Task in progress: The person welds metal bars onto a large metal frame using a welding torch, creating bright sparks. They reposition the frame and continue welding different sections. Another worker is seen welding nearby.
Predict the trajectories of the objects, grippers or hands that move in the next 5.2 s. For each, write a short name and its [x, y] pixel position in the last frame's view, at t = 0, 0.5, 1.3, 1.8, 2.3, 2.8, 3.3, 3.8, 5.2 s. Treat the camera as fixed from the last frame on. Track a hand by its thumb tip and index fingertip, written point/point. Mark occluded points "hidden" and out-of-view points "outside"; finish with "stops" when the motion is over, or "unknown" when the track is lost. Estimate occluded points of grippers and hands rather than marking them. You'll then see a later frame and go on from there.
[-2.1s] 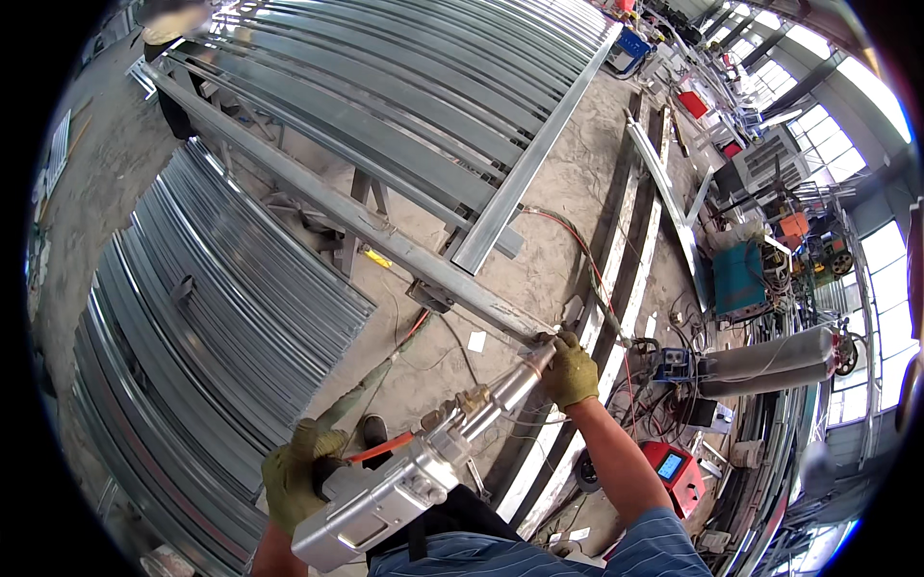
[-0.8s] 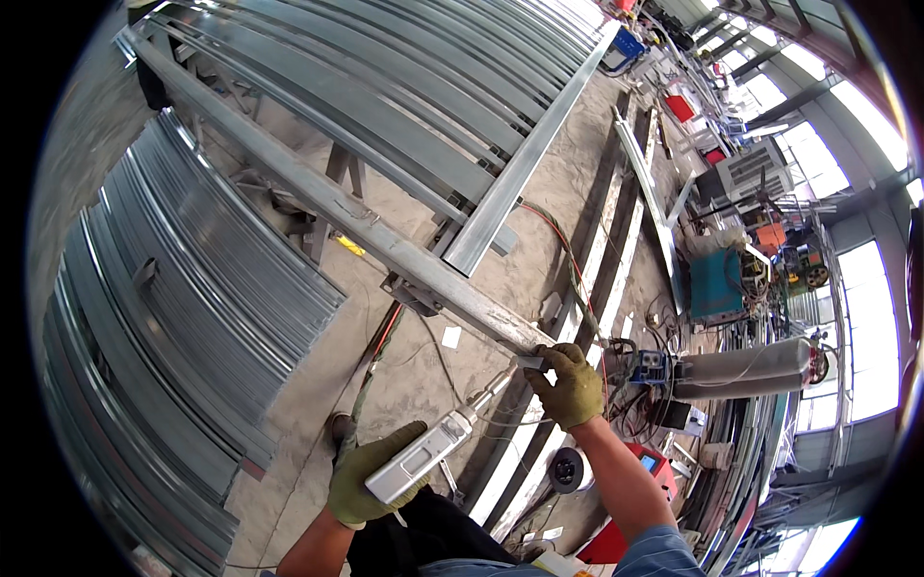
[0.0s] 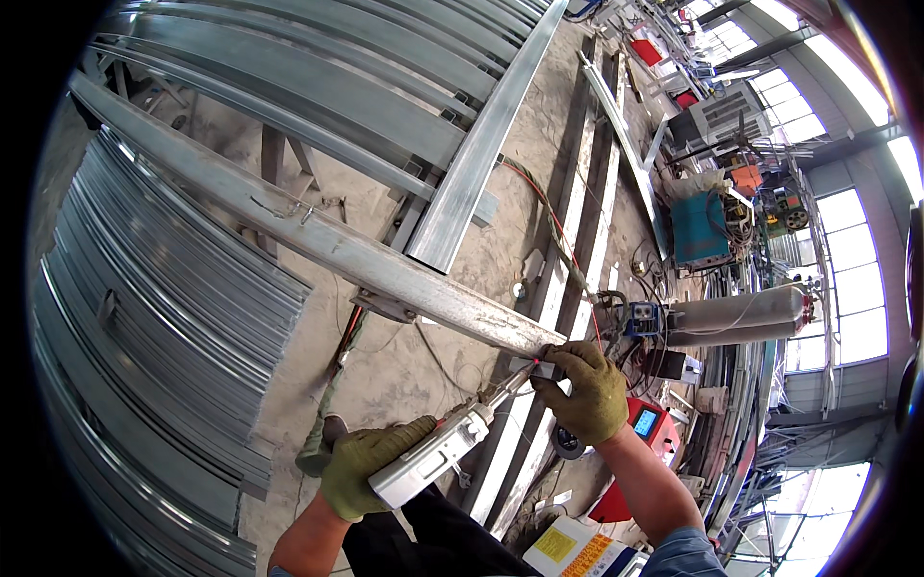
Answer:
silver handheld laser welding gun: [445, 447] [438, 442] [433, 433] [429, 428] [426, 422] [425, 421] [420, 416] [420, 416] [428, 421]
left hand: [431, 471]/[424, 424] [422, 477]/[424, 414] [424, 468]/[419, 406] [417, 465]/[415, 402] [416, 455]/[418, 399] [412, 454]/[416, 395] stops

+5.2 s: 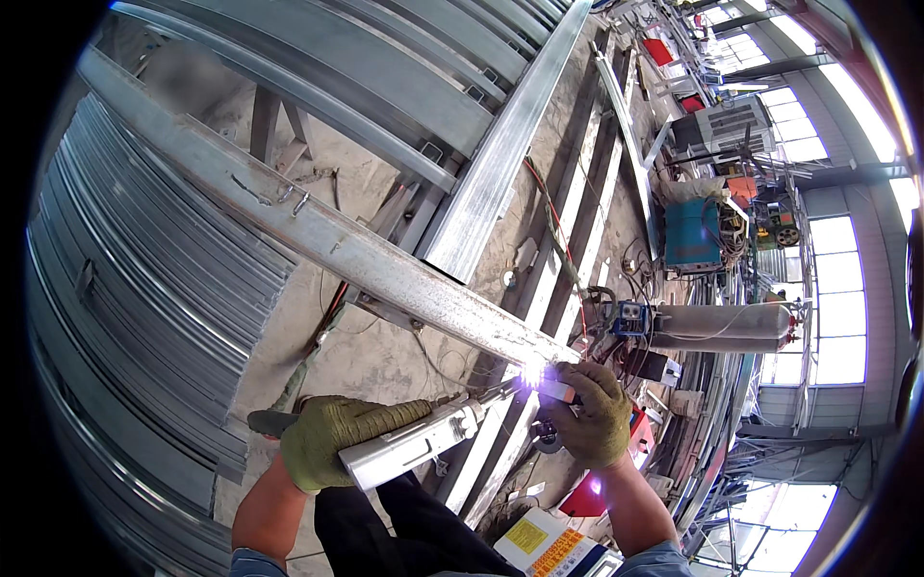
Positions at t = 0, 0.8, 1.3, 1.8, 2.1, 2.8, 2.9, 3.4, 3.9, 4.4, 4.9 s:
silver handheld laser welding gun: [427, 437] [392, 459] [421, 454] [422, 447] [422, 441] [422, 434] [421, 434] [421, 431] [419, 432] [420, 429] [413, 427]
left hand: [405, 465]/[414, 408] [377, 476]/[382, 427] [398, 466]/[415, 420] [409, 459]/[424, 412] [407, 455]/[426, 406] [406, 449]/[421, 402] [404, 448]/[419, 402] [403, 451]/[418, 399] [401, 449]/[420, 399] [402, 446]/[419, 398] [399, 445]/[415, 393]
right hand: [548, 399]/[560, 379] [547, 402]/[562, 379] [551, 404]/[598, 354] [554, 402]/[611, 348] [550, 403]/[613, 345] stops

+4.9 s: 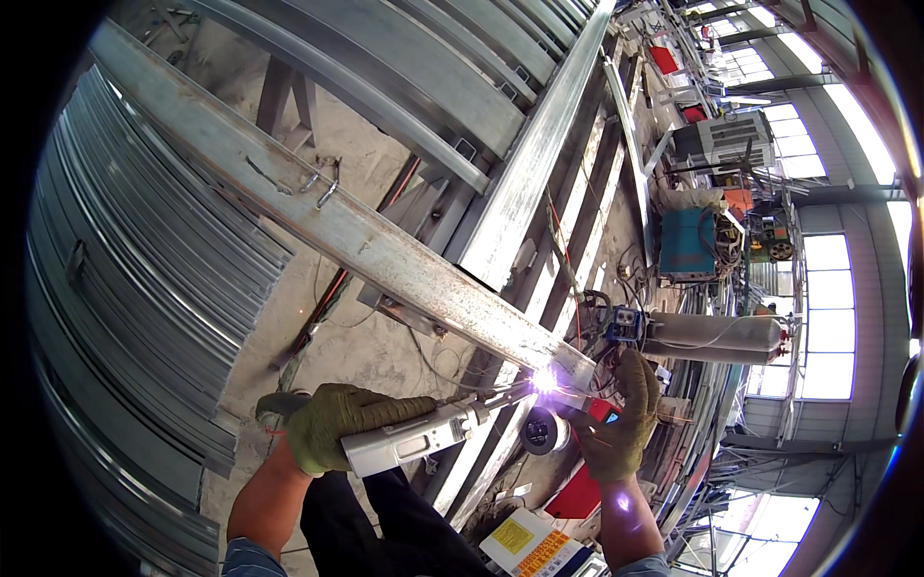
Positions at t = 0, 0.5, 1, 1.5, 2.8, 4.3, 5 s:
silver handheld laser welding gun: [426, 434] [336, 483] [481, 508] [596, 159] [540, 296] hidden hidden
left hand: [410, 452]/[428, 399] [337, 509]/[322, 463] [510, 549]/[499, 517] [601, 181]/[584, 180] [532, 318]/[529, 269] [56, 262]/[49, 238] [109, 101]/[135, 67]
right hand: [558, 407]/[632, 352] [552, 408]/[576, 377] [512, 451]/[557, 417] [513, 460]/[539, 434] [508, 471]/[535, 442] [516, 336]/[545, 293] [480, 330]/[531, 314]

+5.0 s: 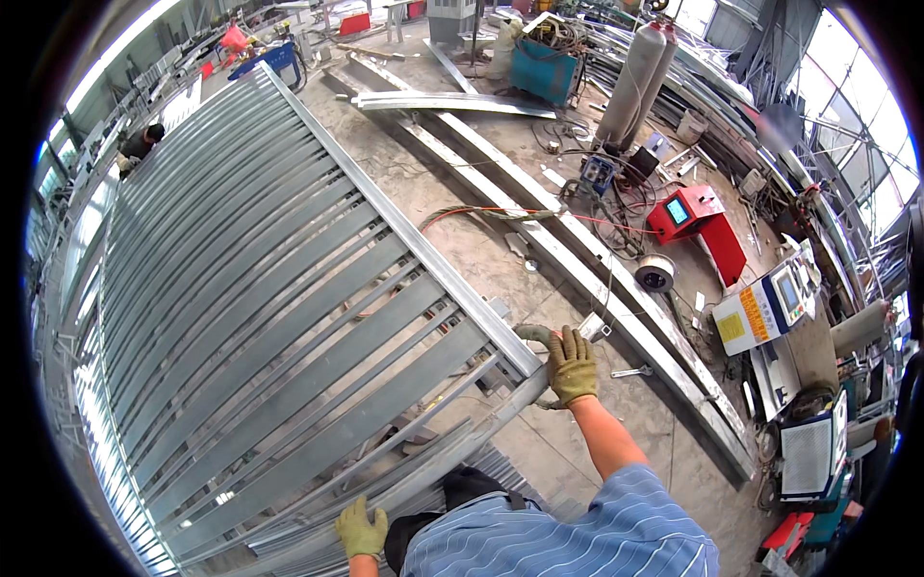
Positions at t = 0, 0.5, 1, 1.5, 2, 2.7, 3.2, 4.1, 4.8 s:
left hand: [381, 514]/[361, 499] [315, 515]/[295, 499] [308, 519]/[305, 516] [321, 523]/[313, 514] [321, 514]/[310, 502] unknown
right hand: [552, 361]/[554, 338] [405, 472]/[412, 442] [415, 446]/[436, 426] [407, 416]/[422, 407] [420, 425]/[423, 423] [417, 424]/[423, 418] [394, 420]/[395, 427] [391, 421]/[394, 429] [407, 422]/[407, 408]

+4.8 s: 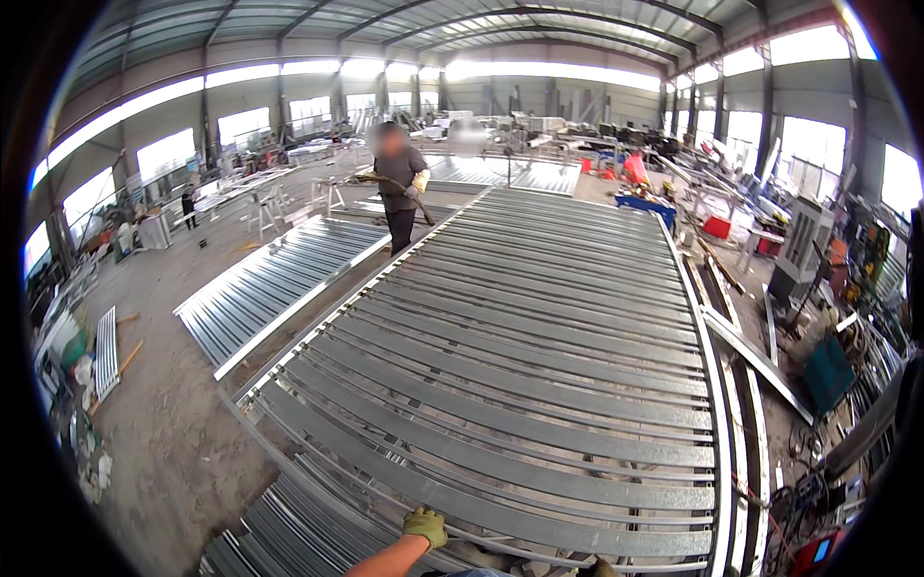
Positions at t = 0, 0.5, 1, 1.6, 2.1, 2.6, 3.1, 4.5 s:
left hand: [443, 534]/[435, 523] [446, 532]/[442, 523] [447, 535]/[443, 524] [403, 521]/[381, 506] [384, 476]/[357, 466] [406, 463]/[377, 461] [398, 461]/[372, 460] [394, 464]/[368, 460]
right hand: [582, 563]/[592, 555] [588, 571]/[590, 572] [579, 559]/[586, 558] [557, 547]/[570, 538] [506, 507]/[527, 481] [513, 499]/[534, 468] [508, 492]/[529, 462] [460, 446]/[476, 408]

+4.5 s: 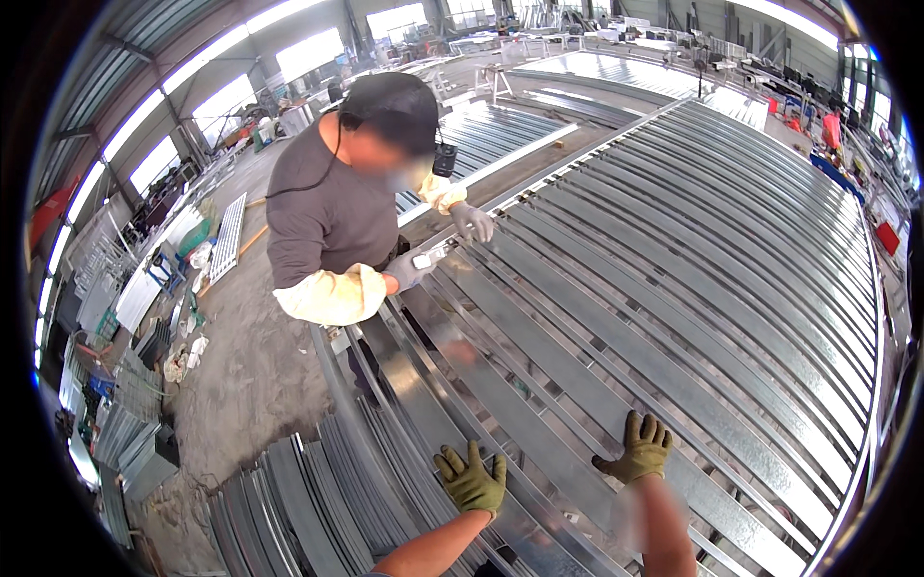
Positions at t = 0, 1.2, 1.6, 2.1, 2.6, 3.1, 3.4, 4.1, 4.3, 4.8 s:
left hand: [502, 458]/[471, 442] [509, 465]/[476, 443] [510, 463]/[483, 450] [504, 453]/[474, 439] [493, 448]/[463, 431] [481, 446]/[456, 426] [494, 451]/[472, 436] [503, 449]/[475, 436] stops
right hand: [596, 463]/[639, 414] [492, 351]/[523, 310] [553, 415]/[578, 375] [677, 531]/[706, 518] [670, 526]/[704, 512] [668, 528]/[703, 514] [675, 531]/[708, 517] [678, 528]/[705, 516] unknown

